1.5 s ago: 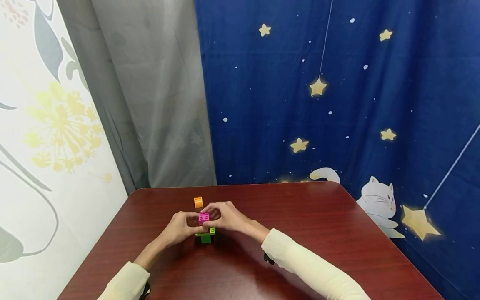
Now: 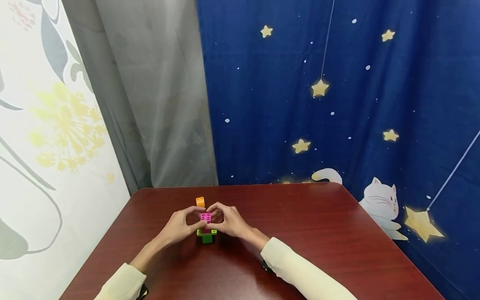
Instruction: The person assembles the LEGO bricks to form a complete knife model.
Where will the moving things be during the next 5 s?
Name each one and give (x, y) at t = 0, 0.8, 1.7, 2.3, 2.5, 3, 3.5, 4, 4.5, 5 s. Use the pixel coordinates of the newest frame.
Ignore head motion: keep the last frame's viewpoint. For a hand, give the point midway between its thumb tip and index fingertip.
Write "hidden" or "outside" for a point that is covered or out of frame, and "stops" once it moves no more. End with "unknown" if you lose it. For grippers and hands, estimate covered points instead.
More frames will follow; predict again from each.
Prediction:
orange curved LEGO brick: (200, 202) (200, 202) (200, 202) (200, 202) (200, 202) (200, 202) (200, 200) (204, 202) (214, 201) (216, 203)
right hand: (201, 220) (202, 221) (200, 223) (206, 208) (205, 206) (201, 200) (197, 201) (200, 203) (210, 201) (214, 204)

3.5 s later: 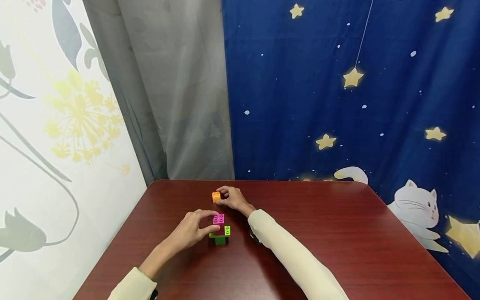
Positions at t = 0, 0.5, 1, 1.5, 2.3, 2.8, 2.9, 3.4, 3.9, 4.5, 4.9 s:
orange curved LEGO brick: (216, 197) (220, 199) (231, 199) (234, 203) (248, 224) (249, 224) (249, 224) (249, 224) (249, 215) (237, 207) (230, 207)
right hand: (212, 197) (216, 199) (227, 199) (231, 203) (243, 223) (243, 223) (243, 224) (244, 226) (243, 215) (231, 207) (224, 207)

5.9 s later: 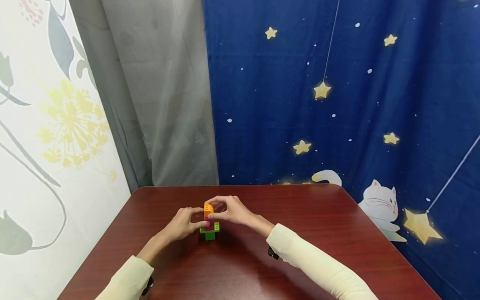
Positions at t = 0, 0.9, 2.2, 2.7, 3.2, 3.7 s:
green-based LEGO brick stack: (209, 231) (210, 230) (223, 231) (243, 230) stops
magenta LEGO brick: (208, 217) (208, 218) (222, 215) (241, 212) stops
orange curved LEGO brick: (209, 209) (208, 210) (221, 205) (240, 203) (245, 203) (242, 207)
left hand: (204, 219) (205, 219) (214, 224) (233, 221) stops
right hand: (202, 211) (202, 212) (218, 210) (238, 211) (244, 212) (241, 215)

